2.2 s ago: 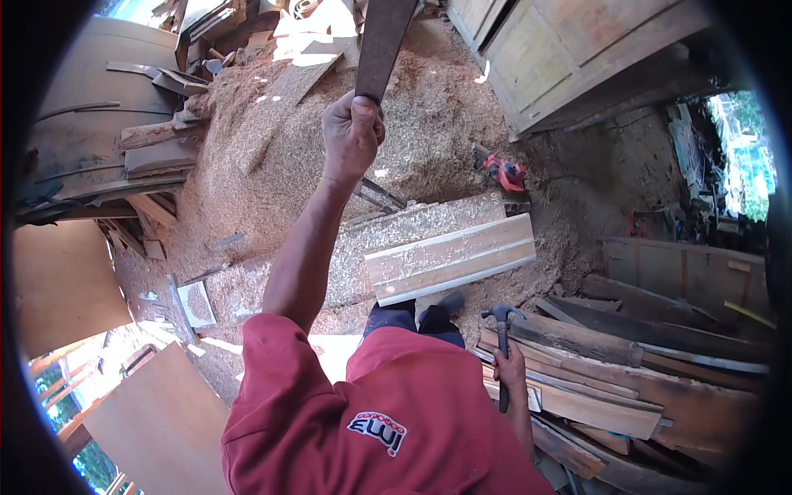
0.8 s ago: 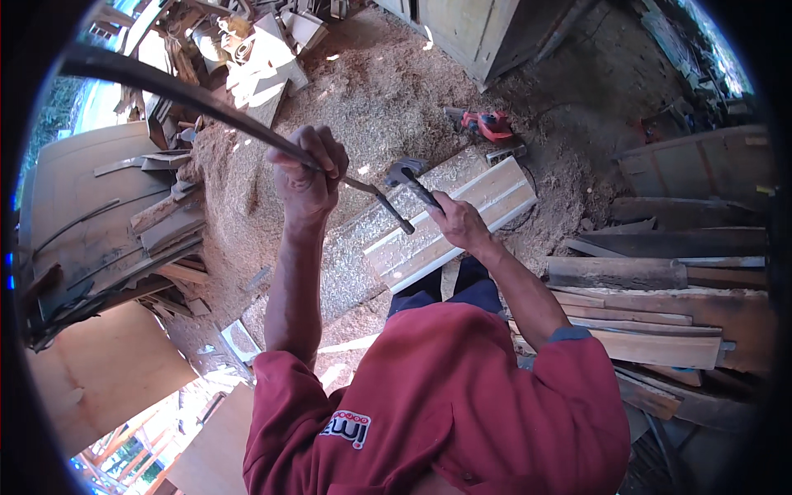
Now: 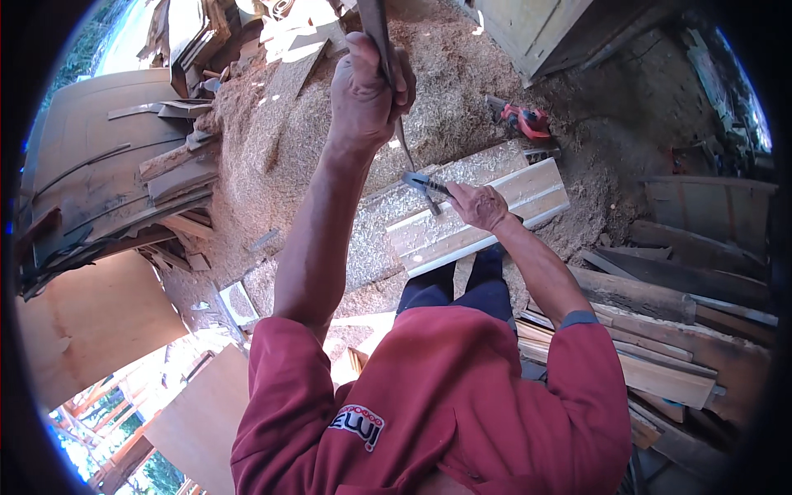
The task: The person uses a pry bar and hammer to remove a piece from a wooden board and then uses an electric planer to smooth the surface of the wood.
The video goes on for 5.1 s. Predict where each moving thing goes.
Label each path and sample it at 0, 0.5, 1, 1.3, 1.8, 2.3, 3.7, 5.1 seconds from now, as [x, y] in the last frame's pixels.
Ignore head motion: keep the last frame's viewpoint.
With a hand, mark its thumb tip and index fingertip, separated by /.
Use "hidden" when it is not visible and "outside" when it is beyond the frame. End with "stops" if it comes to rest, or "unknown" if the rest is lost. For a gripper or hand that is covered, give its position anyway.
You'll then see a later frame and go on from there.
black-handled claw hammer: [439, 189] [443, 199] [443, 204] [444, 201] [439, 202] [463, 215] hidden [319, 256]
long dark metal bar clamp: [384, 62] [362, 64] [377, 79] [387, 83] [383, 91] [388, 88] outside outside
left hand: [339, 47]/[398, 88] [311, 49]/[382, 86] [328, 53]/[361, 92] [343, 48]/[358, 89] [336, 57]/[353, 94] [312, 86]/[375, 81] [451, 257]/[453, 254] [404, 243]/[390, 249]
right hand: [452, 201]/[453, 192] [445, 204]/[445, 190] [446, 210]/[446, 196] [448, 210]/[447, 196] [443, 211]/[443, 199] [463, 227]/[468, 219] [616, 270]/[609, 255] [519, 222]/[507, 216]

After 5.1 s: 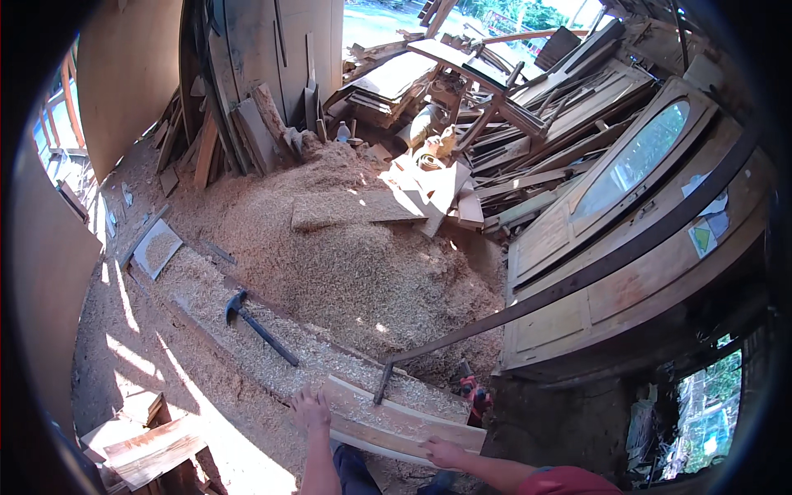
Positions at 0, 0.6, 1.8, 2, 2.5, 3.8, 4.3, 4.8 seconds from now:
red electric planer: [475, 396] [475, 396] [475, 396] [475, 396] [475, 396] [534, 435] [538, 452] [521, 477]
wooden board with pale stripes: [396, 424] [405, 426] [399, 426] [397, 425] [417, 439] [408, 433] [397, 426] [402, 431]
left hand: [324, 396]/[307, 387] [333, 378]/[316, 366] [413, 456]/[415, 456] [425, 457]/[425, 459] [438, 467]/[422, 473] [438, 452]/[416, 459] [444, 455]/[444, 457] [467, 491]/[448, 492]
right hand: [427, 456]/[419, 446] [457, 488]/[452, 476] [513, 474]/[506, 468] [520, 469]/[514, 464] [491, 431]/[487, 425] [541, 438]/[542, 433] [550, 459]/[551, 454] [533, 482]/[535, 475]

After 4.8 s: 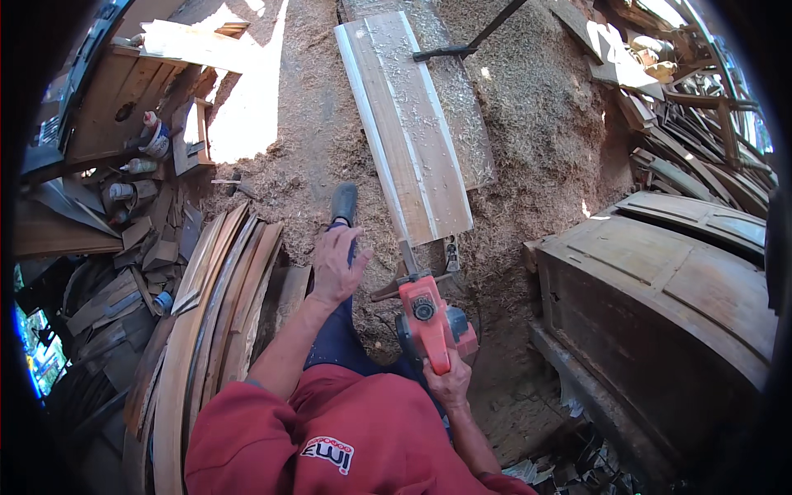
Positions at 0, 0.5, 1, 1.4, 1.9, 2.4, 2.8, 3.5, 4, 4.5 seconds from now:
red electric planer: [429, 324] [403, 271] [401, 265] [408, 285] [467, 342] [460, 327] [464, 341] [441, 334] [456, 342] [493, 305]
left hand: [368, 248]/[352, 224] [372, 243]/[365, 231] [370, 237]/[365, 220] [359, 204]/[361, 203] [393, 194]/[387, 200] [385, 183]/[386, 186] [393, 184]/[393, 189] [375, 162]/[381, 168] [369, 153]/[355, 155] [451, 140]/[427, 111]
right hand: [426, 361]/[440, 354] [403, 307]/[425, 280] [395, 299]/[417, 272] [404, 325]/[421, 304] [460, 372]/[479, 352] [453, 363]/[470, 350] [455, 375]/[471, 363] [439, 372]/[455, 358] [445, 373]/[459, 365] [491, 319]/[496, 319]

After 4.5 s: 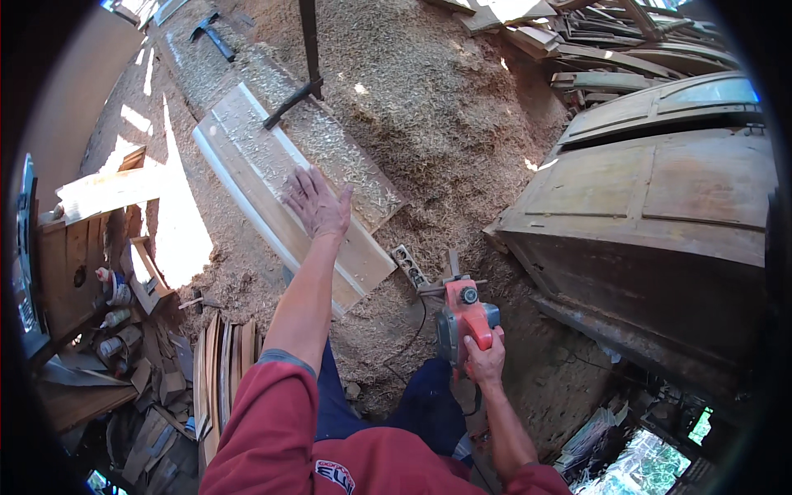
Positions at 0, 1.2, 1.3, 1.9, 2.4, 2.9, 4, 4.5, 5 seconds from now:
red electric planer: [468, 319] [456, 216] [459, 209] [461, 218] stops
left hand: [343, 184]/[309, 168] [336, 197]/[305, 172] [340, 195]/[309, 170] [331, 199]/[302, 173] [349, 186]/[315, 164] [337, 204]/[306, 171] [201, 265]/[192, 254] [205, 181]/[201, 167] [165, 104]/[171, 101]
right hand: [469, 337]/[476, 334] [449, 243]/[461, 231] [449, 227]/[463, 215] [376, 198]/[376, 182] [377, 195]/[376, 185] [381, 195]/[384, 178] [382, 342]/[389, 313] [371, 295]/[384, 269] [234, 101]/[248, 77]

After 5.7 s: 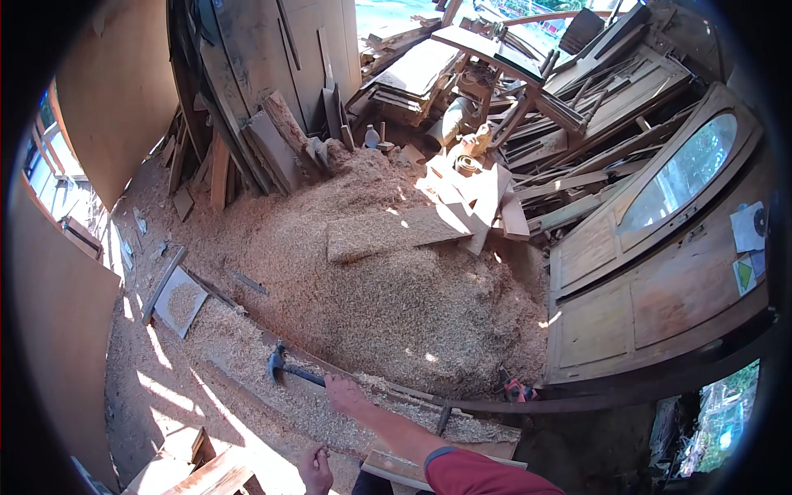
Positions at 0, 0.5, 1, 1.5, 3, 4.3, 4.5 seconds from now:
black-handled claw hammer: [303, 374] [406, 469] [486, 464] [480, 449] [453, 433] [466, 451] [471, 466]
long dark metal bar clamp: [619, 398] [619, 398] [567, 345] [572, 417] [570, 422] [502, 398] [460, 386]
left hand: [322, 453]/[322, 447] [551, 431]/[554, 384] [561, 372]/[535, 395] [549, 399]/[529, 421] [561, 409]/[537, 423] [538, 409]/[520, 415] [521, 403]/[505, 414]
right hand: [328, 392]/[328, 379] [415, 484]/[415, 469] [480, 474]/[485, 465] [475, 455]/[483, 450] [459, 435]/[456, 424] [463, 458]/[467, 451] [465, 472]/[469, 467]

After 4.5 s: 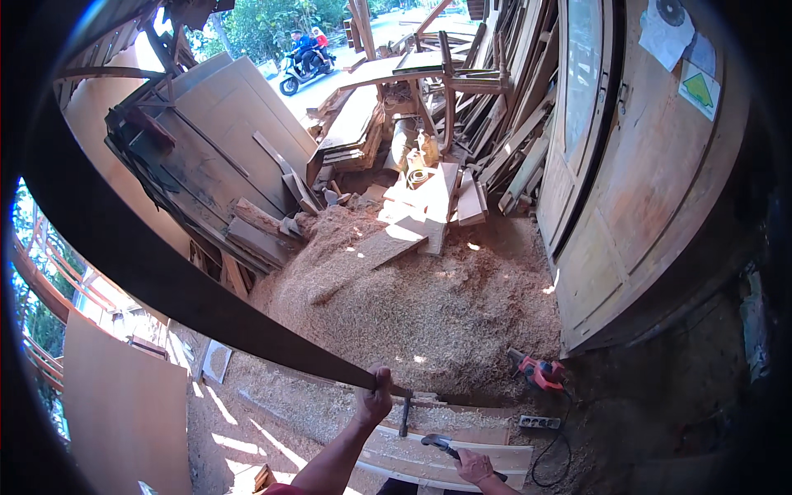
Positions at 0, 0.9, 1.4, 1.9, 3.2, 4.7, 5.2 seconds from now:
black-handled claw hammer: [457, 455] [448, 446] [440, 417] [425, 417] [519, 457] [308, 406] [308, 406]
wooden board with pale stripes: [438, 463] [438, 463] [438, 463] [438, 463] [432, 461] [453, 452] [452, 449]
long dark metal bar clamp: [254, 334] [272, 348] [323, 378] [291, 369] [408, 373] stops
left hand: [389, 370]/[389, 384] [376, 377]/[378, 388] [371, 371]/[377, 388] [375, 367]/[376, 385] [371, 455]/[357, 450] [416, 469]/[421, 472] [428, 472]/[435, 473]
right hand: [454, 462]/[460, 456] [441, 450]/[445, 443] [430, 420]/[434, 413] [422, 418]/[425, 413] [508, 457]/[518, 460] [330, 415]/[319, 399] [499, 463]/[495, 455]

